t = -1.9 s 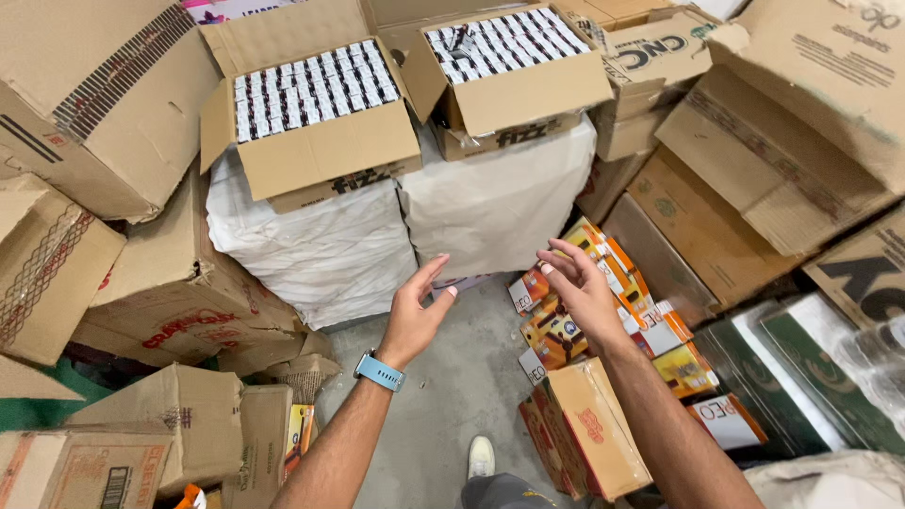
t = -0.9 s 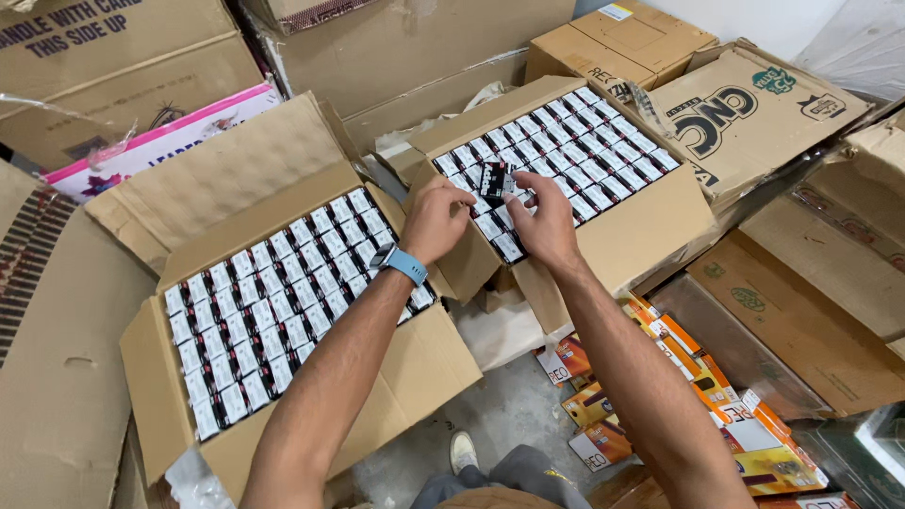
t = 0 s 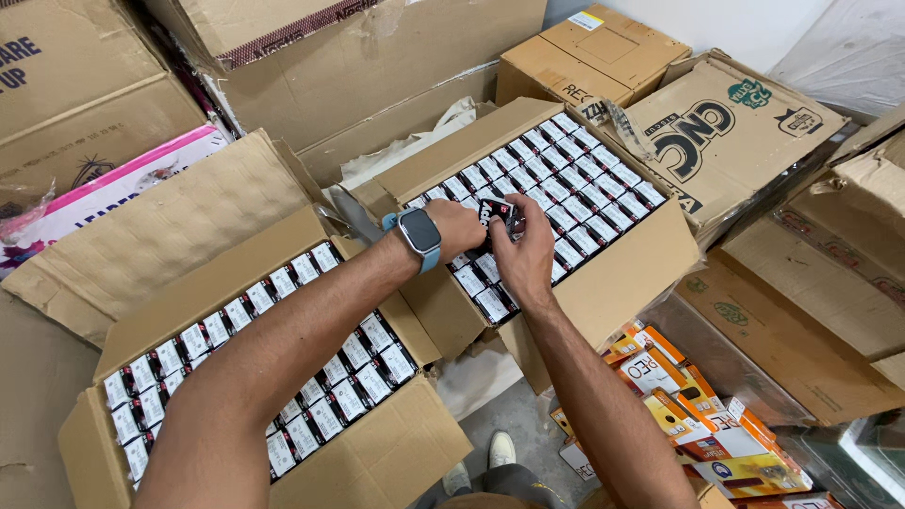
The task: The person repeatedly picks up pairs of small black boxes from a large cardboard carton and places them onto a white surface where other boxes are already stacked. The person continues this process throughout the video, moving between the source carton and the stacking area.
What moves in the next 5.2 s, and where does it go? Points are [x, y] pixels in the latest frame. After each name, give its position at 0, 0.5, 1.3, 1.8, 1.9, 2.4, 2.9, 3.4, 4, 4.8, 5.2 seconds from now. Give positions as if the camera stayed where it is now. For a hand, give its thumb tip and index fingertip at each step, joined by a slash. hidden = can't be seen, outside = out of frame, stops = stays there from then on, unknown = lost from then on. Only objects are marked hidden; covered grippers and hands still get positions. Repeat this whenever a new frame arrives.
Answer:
small black Appy drink box: [496, 218] [500, 213] [518, 209] [691, 356] [761, 441] outside hidden hidden hidden hidden hidden
small black Appy drink box: hidden hidden [464, 210] [593, 287] [650, 340] outside hidden hidden hidden hidden hidden
left hand: [454, 246]/[459, 244] [460, 251]/[457, 251] [468, 208]/[467, 173] [600, 297]/[603, 252] [655, 356]/[663, 307] outside unknown
right hand: [493, 220]/[505, 197] [497, 218]/[507, 197] [517, 214]/[546, 174] [675, 333]/[697, 298] [733, 403]/[763, 368] outside unknown

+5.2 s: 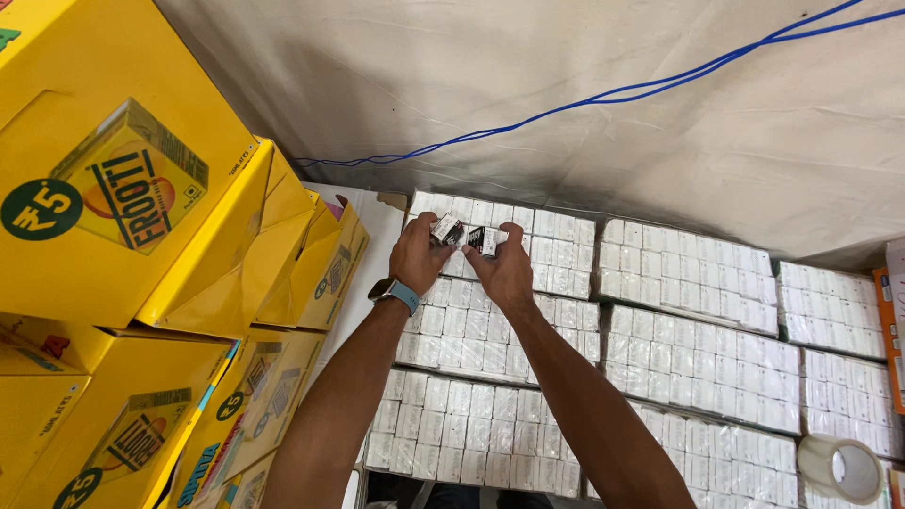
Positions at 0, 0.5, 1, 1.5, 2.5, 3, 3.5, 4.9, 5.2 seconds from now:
small black Appy drink box: [484, 240] [476, 234] [471, 232] [454, 221] [453, 231] stops
small black Appy drink box: [450, 232] [445, 233] [436, 228] [430, 219] [425, 224] stops
left hand: [449, 247]/[436, 221] [446, 249]/[439, 214] [437, 242]/[430, 219] [432, 231]/[425, 212] outside outside unknown
right hand: [466, 249]/[500, 229] [479, 249]/[484, 226] [477, 245]/[477, 219] [461, 234]/[461, 207] [476, 456]/[459, 413] outside outside unknown

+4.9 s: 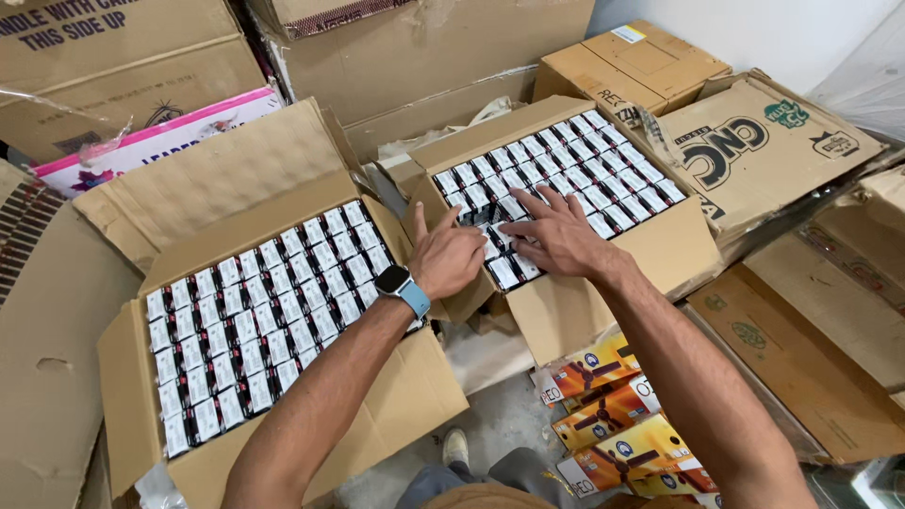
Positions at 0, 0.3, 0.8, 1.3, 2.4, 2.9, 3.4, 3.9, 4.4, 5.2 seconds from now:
small black Appy drink box: [488, 247] [480, 238] [489, 188] [497, 212] outside hidden hidden hidden hidden hidden
small black Appy drink box: [506, 235] [499, 226] [518, 184] [557, 210] outside hidden hidden hidden hidden hidden
left hand: [482, 252]/[487, 246] [485, 248]/[478, 230] [499, 207]/[476, 164] [486, 199]/[486, 202] outside unknown
right hand: [518, 246]/[502, 235] [506, 240]/[491, 222] [515, 208]/[503, 158] [560, 181]/[546, 181] outside unknown

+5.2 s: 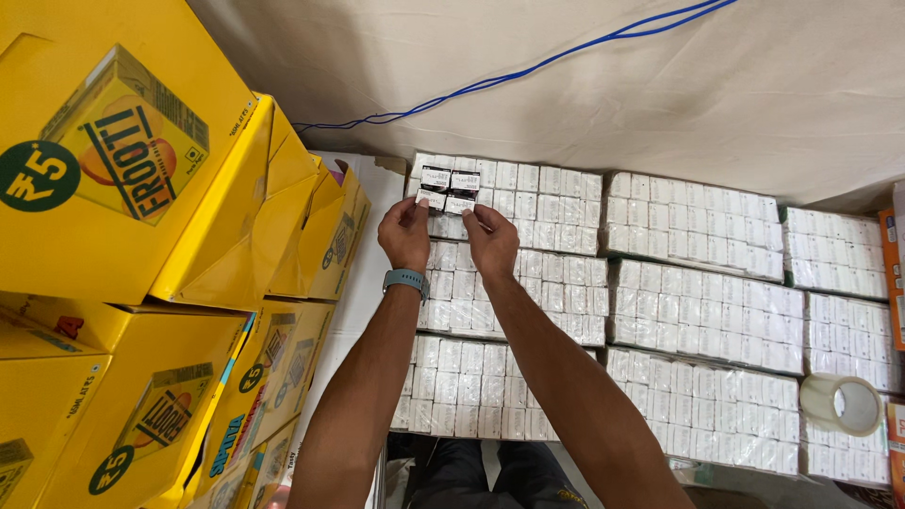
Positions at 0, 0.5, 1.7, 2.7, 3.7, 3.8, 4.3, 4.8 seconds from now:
left hand: [425, 202]/[416, 198] [421, 203]/[412, 204] outside outside outside outside outside outside
right hand: [463, 211]/[474, 205] [459, 213]/[471, 207] outside outside outside outside outside outside

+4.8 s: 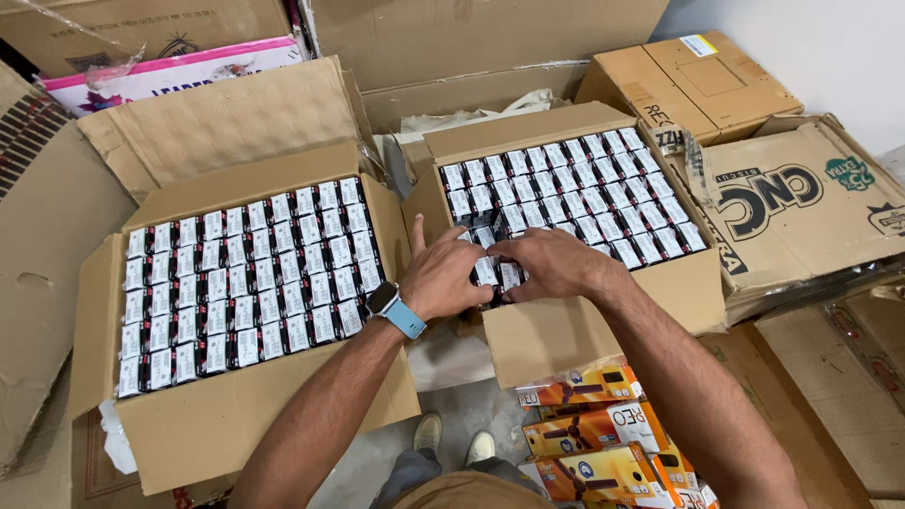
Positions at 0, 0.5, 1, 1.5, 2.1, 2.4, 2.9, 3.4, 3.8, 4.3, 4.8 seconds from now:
small black Appy drink box: [485, 271] [478, 209] [530, 282] outside outside hidden hidden hidden hidden hidden hidden
small black Appy drink box: [511, 276] [532, 220] [605, 281] outside outside hidden hidden hidden hidden hidden hidden
left hand: [490, 290]/[482, 259] [451, 190]/[474, 182] [534, 285]/[522, 237] outside/[623, 484] outside unknown
right hand: [510, 297]/[495, 256] [545, 184]/[519, 179] [603, 301]/[613, 245] outside outside unknown

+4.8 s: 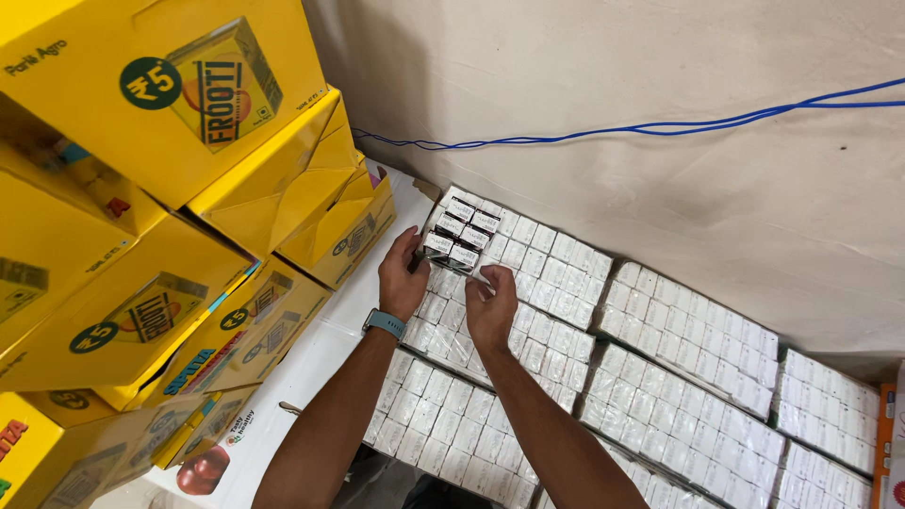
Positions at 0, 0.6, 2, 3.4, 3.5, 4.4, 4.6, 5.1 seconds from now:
left hand: [426, 262]/[416, 227] [307, 446]/[294, 408] unknown
right hand: [470, 279]/[484, 271] [368, 449]/[358, 420] unknown

